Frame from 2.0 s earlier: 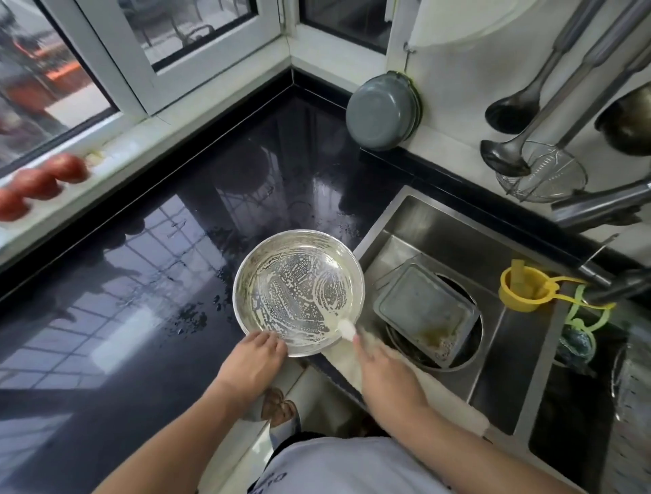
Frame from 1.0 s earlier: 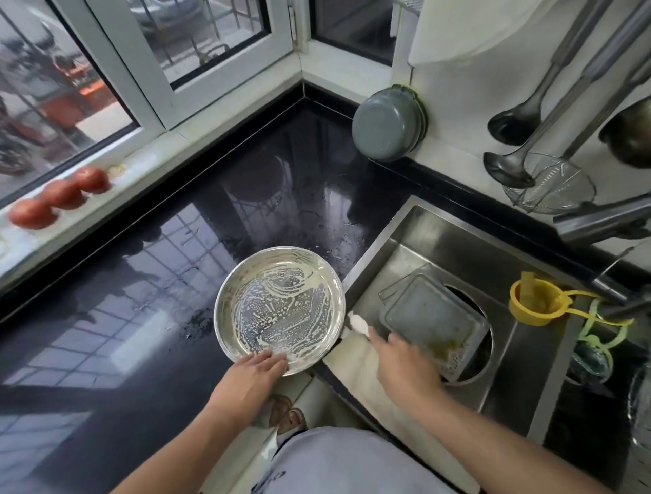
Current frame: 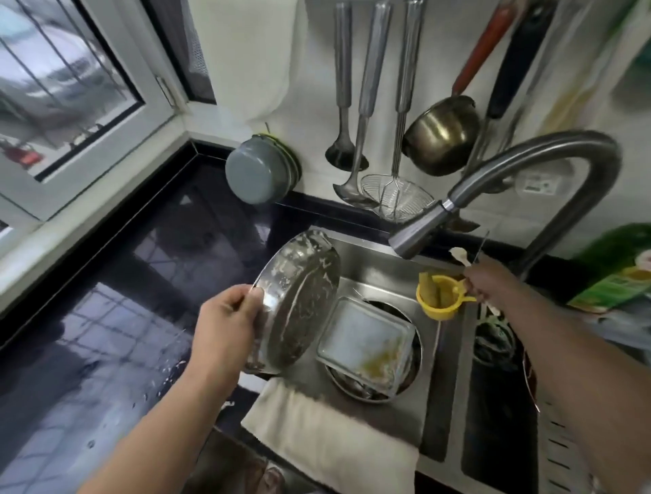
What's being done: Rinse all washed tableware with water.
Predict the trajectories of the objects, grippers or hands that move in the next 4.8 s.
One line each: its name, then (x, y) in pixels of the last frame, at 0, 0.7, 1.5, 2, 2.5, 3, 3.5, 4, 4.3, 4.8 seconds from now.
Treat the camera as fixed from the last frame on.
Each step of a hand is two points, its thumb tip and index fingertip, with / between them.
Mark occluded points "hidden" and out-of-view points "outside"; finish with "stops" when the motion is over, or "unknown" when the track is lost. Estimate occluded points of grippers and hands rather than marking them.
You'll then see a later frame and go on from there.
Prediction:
round stainless steel basin: (293, 303) (276, 312) (272, 313) (271, 312) (266, 315) (270, 317) stops
small white brush: (467, 264) (352, 327) (352, 331) (348, 312) (341, 292) (355, 346) (353, 340) (353, 339) (358, 347) (353, 309)
left hand: (259, 290)/(264, 311) (240, 303)/(250, 312) (241, 304)/(249, 315) (240, 304)/(244, 315) (238, 306)/(243, 317) (243, 309)/(247, 319) stops
right hand: (470, 280)/(477, 260) (352, 331)/(349, 340) (353, 336)/(351, 344) (355, 324)/(347, 326) (333, 290)/(329, 288) (352, 353)/(346, 346) (352, 344)/(343, 337) (352, 345)/(344, 337) (358, 358)/(348, 349) (352, 323)/(345, 311)

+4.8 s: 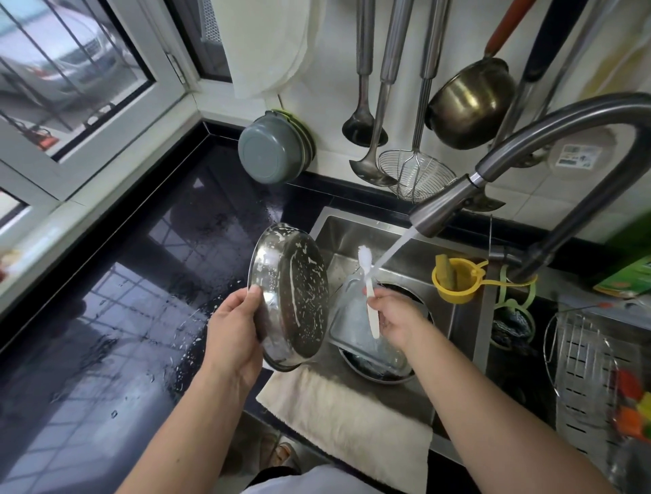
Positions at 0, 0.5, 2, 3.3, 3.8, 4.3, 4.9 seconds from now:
round stainless steel basin: (289, 296) (284, 304) (326, 307) (367, 309) (372, 312) (366, 290) (380, 307)
small white brush: (369, 289) (368, 286) (454, 251) (440, 236) stops
pull-out faucet spray head: (445, 206) (445, 206) (445, 206) (443, 206) (392, 251) (442, 253) (415, 270)
left hand: (261, 287)/(266, 295) (258, 295)/(263, 304) (307, 298)/(313, 296) (358, 313)/(361, 304) (348, 304)/(349, 306) (357, 328)/(373, 322) (386, 313)/(391, 317)
right hand: (367, 305)/(360, 292) (365, 306)/(362, 299) (466, 272)/(459, 266) (461, 176)/(466, 172) (389, 235)/(403, 229) (435, 242)/(449, 230) (405, 259)/(422, 256)

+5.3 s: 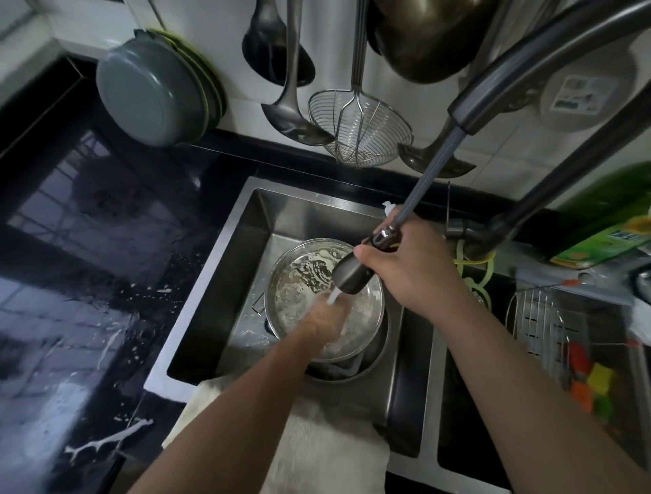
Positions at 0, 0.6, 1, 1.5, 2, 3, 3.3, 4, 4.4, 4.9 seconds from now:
round stainless steel basin: (324, 299) (326, 301) (328, 303) (336, 312) (339, 318) (338, 317) (352, 310) (309, 323) (314, 305) (328, 310)
pull-out faucet spray head: (361, 263) (341, 255) (340, 273) (341, 219) (386, 218) (356, 229) (400, 279) (352, 229) (356, 271) (333, 242)
left hand: (348, 298)/(352, 303) (276, 329)/(277, 323) (286, 334)/(277, 323) (292, 335)/(285, 332) (293, 338)/(290, 337) (296, 327)/(292, 307) (313, 320)/(327, 309) (285, 291)/(296, 294) (296, 288)/(300, 282) (285, 301)/(296, 297)
right hand: (355, 246)/(371, 238) (334, 240)/(343, 230) (335, 257)/(343, 248) (339, 201)/(350, 193) (380, 204)/(392, 194) (349, 215)/(358, 206) (386, 268)/(395, 254) (347, 219)/(354, 209) (343, 256)/(351, 247) (332, 220)/(340, 214)

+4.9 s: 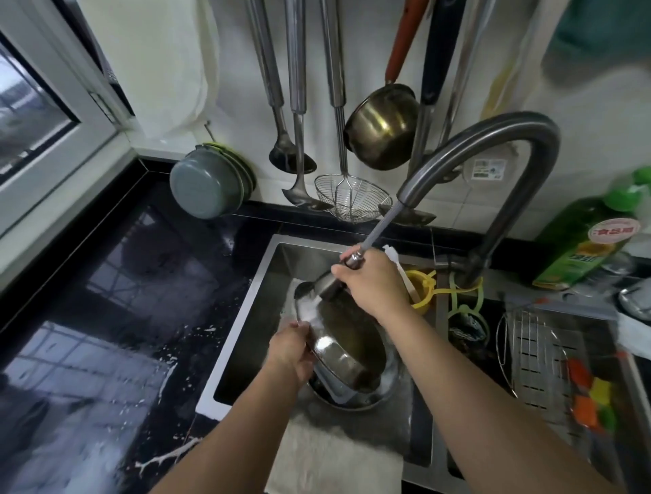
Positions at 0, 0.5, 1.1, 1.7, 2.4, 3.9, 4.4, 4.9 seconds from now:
round stainless steel basin: (341, 336) (326, 329) (341, 349) (348, 339) (337, 339) (284, 331) (357, 373) (535, 413)
pull-out faucet spray head: (338, 278) (367, 297) (373, 271) (338, 296) (366, 291) (370, 226) stops
left hand: (306, 331)/(314, 326) (275, 340)/(282, 337) (306, 336)/(313, 335) (312, 293)/(319, 298) (291, 309)/(312, 316) (228, 325)/(238, 325) (282, 365)/(309, 367) (455, 387)/(479, 386)
right hand: (335, 262)/(341, 257) (358, 284)/(365, 278) (363, 260)/(371, 254) (332, 281)/(341, 271) (355, 280)/(365, 276) (421, 333)/(417, 323) (482, 465)/(478, 442) outside

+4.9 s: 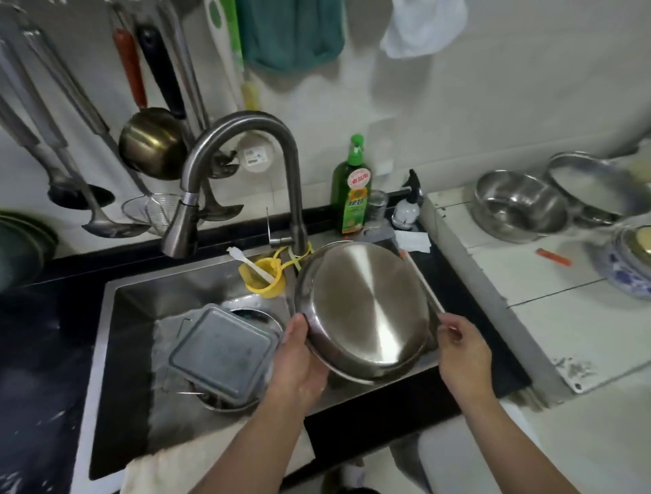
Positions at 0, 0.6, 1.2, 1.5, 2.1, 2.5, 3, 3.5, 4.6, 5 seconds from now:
round stainless steel basin: (363, 311) (386, 300) (379, 288) stops
pull-out faucet spray head: (182, 227) (182, 227) (182, 227) (182, 227) (182, 227) (182, 227) (199, 250) (170, 271) (197, 290) (190, 294)
gray rectangular tray: (224, 353) (224, 353) (224, 353) (224, 353) (208, 343) (193, 333) (173, 349) (167, 340) (179, 377) (166, 381)
rectangular wire rack: (188, 356) (188, 356) (188, 356) (188, 356) (176, 328) (166, 326) (133, 341) (126, 348) (196, 369) (201, 360)
thin metal faucet lever: (269, 227) (269, 227) (269, 227) (269, 227) (282, 225) (273, 227) (261, 230) (246, 234) stops
left hand: (302, 319)/(318, 311) (363, 299)/(367, 294) (320, 322)/(322, 320) (195, 383)/(191, 393) (167, 354)/(173, 355) (175, 345)/(178, 345) (151, 353)/(150, 363) (159, 371)/(156, 357) (169, 421)/(188, 391) (183, 376)/(185, 367)
right hand: (443, 328)/(438, 317) (460, 309)/(455, 301) (409, 299)/(403, 286) (287, 323)/(273, 314) (257, 251)/(266, 229) (223, 260)/(227, 224) (183, 231)/(187, 227) (160, 258)/(166, 252) (186, 278)/(194, 271) (179, 284)/(186, 275)

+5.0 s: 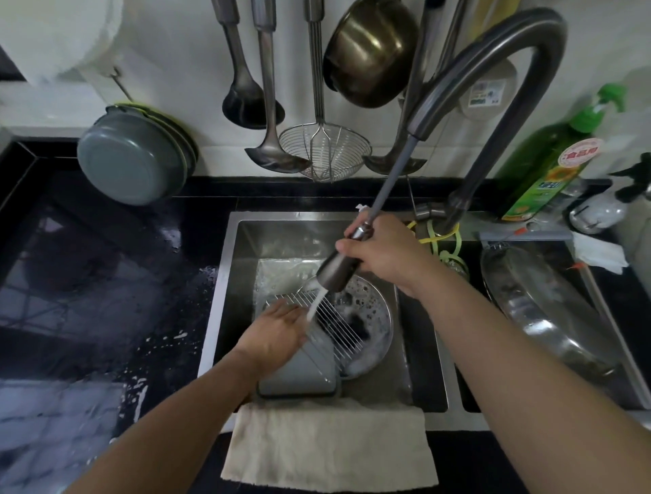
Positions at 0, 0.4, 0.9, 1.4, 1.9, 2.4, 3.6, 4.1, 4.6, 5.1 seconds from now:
pull-out faucet spray head: (344, 261) (385, 240) (350, 244) (334, 248) (345, 237) (382, 277) (373, 261) (379, 269) (346, 235) (340, 240)
rectangular wire rack: (317, 326) (321, 292) (300, 301) (342, 297) (336, 303) (306, 302) (301, 307) (298, 309) (311, 323) (326, 311)
left hand: (296, 337)/(296, 326) (282, 289)/(282, 304) (246, 301)/(262, 294) (311, 295)/(315, 284) (286, 290)/(302, 284) (257, 292)/(275, 286) (243, 303)/(261, 293) (239, 307)/(259, 296) (245, 312)/(270, 303) (261, 302)/(284, 294)
right hand: (334, 245)/(342, 236) (375, 228)/(383, 219) (342, 231)/(346, 222) (328, 252)/(333, 227) (336, 238)/(344, 215) (375, 283)/(377, 258) (375, 277)/(366, 253) (373, 285)/(371, 260) (339, 249)/(342, 224) (333, 255)/(334, 230)

